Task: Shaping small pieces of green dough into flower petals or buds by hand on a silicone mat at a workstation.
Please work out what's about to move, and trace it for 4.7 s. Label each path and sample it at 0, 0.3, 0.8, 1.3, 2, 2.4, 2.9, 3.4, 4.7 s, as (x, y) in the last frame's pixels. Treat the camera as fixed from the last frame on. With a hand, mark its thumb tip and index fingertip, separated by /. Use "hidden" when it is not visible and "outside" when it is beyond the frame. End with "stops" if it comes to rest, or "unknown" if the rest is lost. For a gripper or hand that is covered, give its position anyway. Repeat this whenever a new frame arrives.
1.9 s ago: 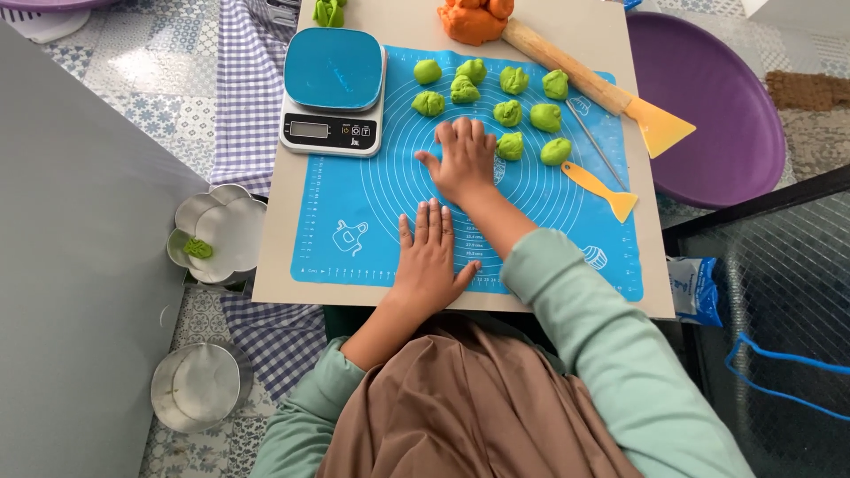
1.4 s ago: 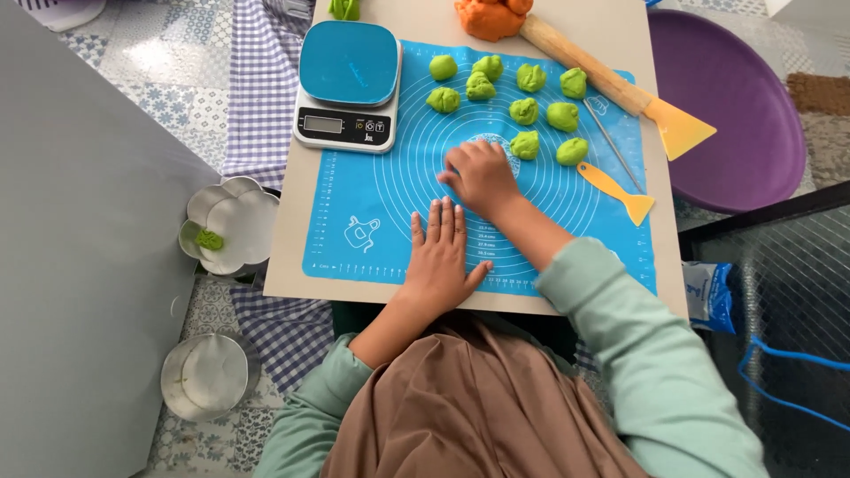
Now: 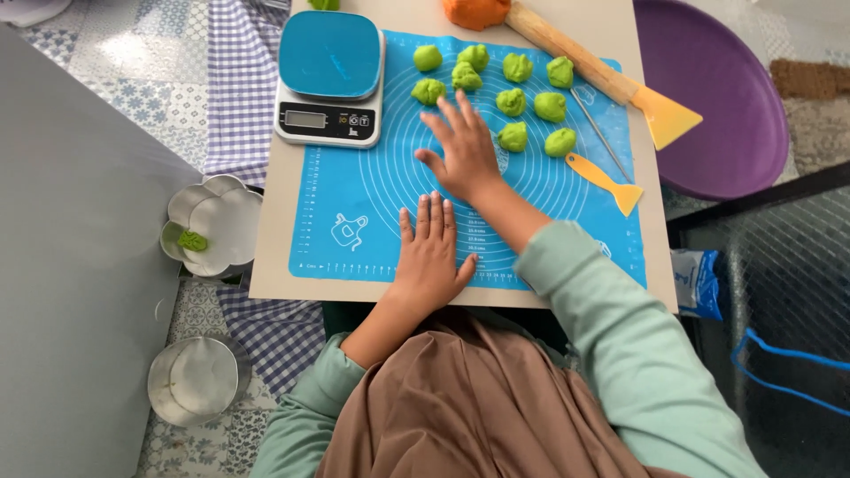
smooth green dough ball: hidden hidden hidden hidden (471, 171) (487, 165) (487, 144) (478, 146) (478, 156)
left hand: (477, 254)/(449, 202) (476, 257)/(446, 205) (476, 258)/(447, 207) (476, 256)/(446, 205) (478, 259)/(454, 206) (484, 219)/(482, 184) (483, 146)/(476, 142) (468, 127)/(469, 127) (496, 179)/(487, 131)
right hand: (415, 152)/(423, 115) (447, 197)/(434, 178) (458, 203)/(446, 185) (422, 146)/(442, 99) (453, 180)/(449, 149) (466, 179)/(473, 150) (496, 140)/(498, 127) (487, 154)/(487, 133) (489, 160)/(486, 133)

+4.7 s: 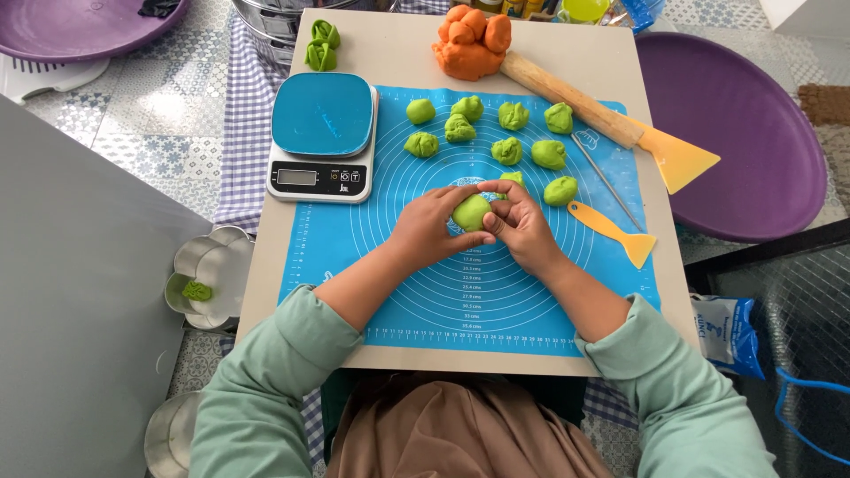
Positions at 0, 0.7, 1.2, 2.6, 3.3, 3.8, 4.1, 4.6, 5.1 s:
smooth green dough ball: (471, 212) (475, 214) (480, 216) (483, 197) (479, 239) (479, 231) (479, 226) (478, 218) (474, 214)
left hand: (490, 238)/(480, 188) (480, 227)/(472, 216) (484, 228)/(477, 215) (464, 192)/(461, 189) (482, 215)/(488, 189) (468, 216)/(469, 172) (465, 225)/(472, 174) (480, 210)/(481, 196) (464, 198)/(476, 187)
right hand: (484, 216)/(481, 187) (493, 219)/(473, 194) (499, 222)/(477, 198) (491, 202)/(489, 188) (477, 217)/(481, 217) (458, 240)/(452, 240) (444, 234)/(447, 240) (482, 204)/(480, 200) (479, 204)/(479, 197)

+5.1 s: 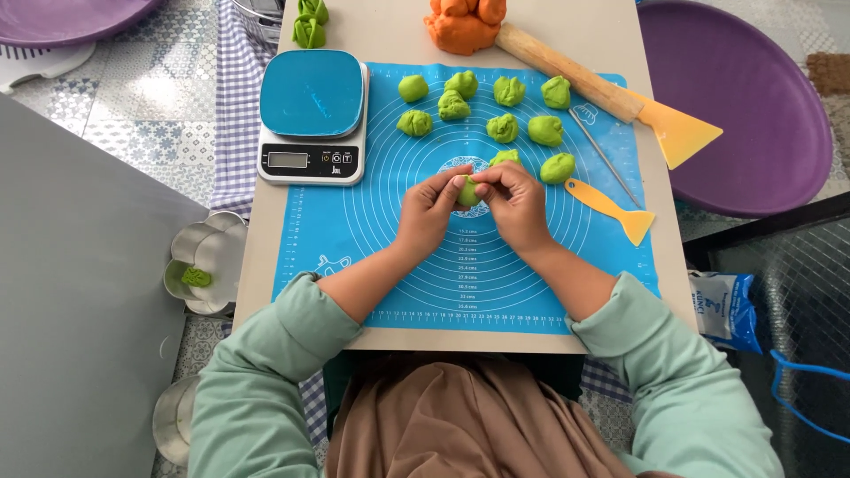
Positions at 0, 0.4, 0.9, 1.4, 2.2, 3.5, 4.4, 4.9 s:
smooth green dough ball: (469, 193) (464, 210) (467, 219) (459, 208) (466, 225) (455, 201) (441, 193) (442, 184)
left hand: (458, 177)/(471, 165) (494, 225)/(489, 181) (472, 188)/(475, 212) (459, 178)/(483, 192) (489, 222)/(501, 211) (449, 173)/(476, 178) (434, 167)/(453, 178) (431, 165)/(451, 168)
right hand: (473, 183)/(473, 176) (464, 200)/(486, 174) (476, 196)/(474, 178) (463, 219)/(462, 186) (481, 191)/(472, 195) (463, 203)/(460, 178) (468, 193)/(468, 158) (474, 186)/(471, 159)

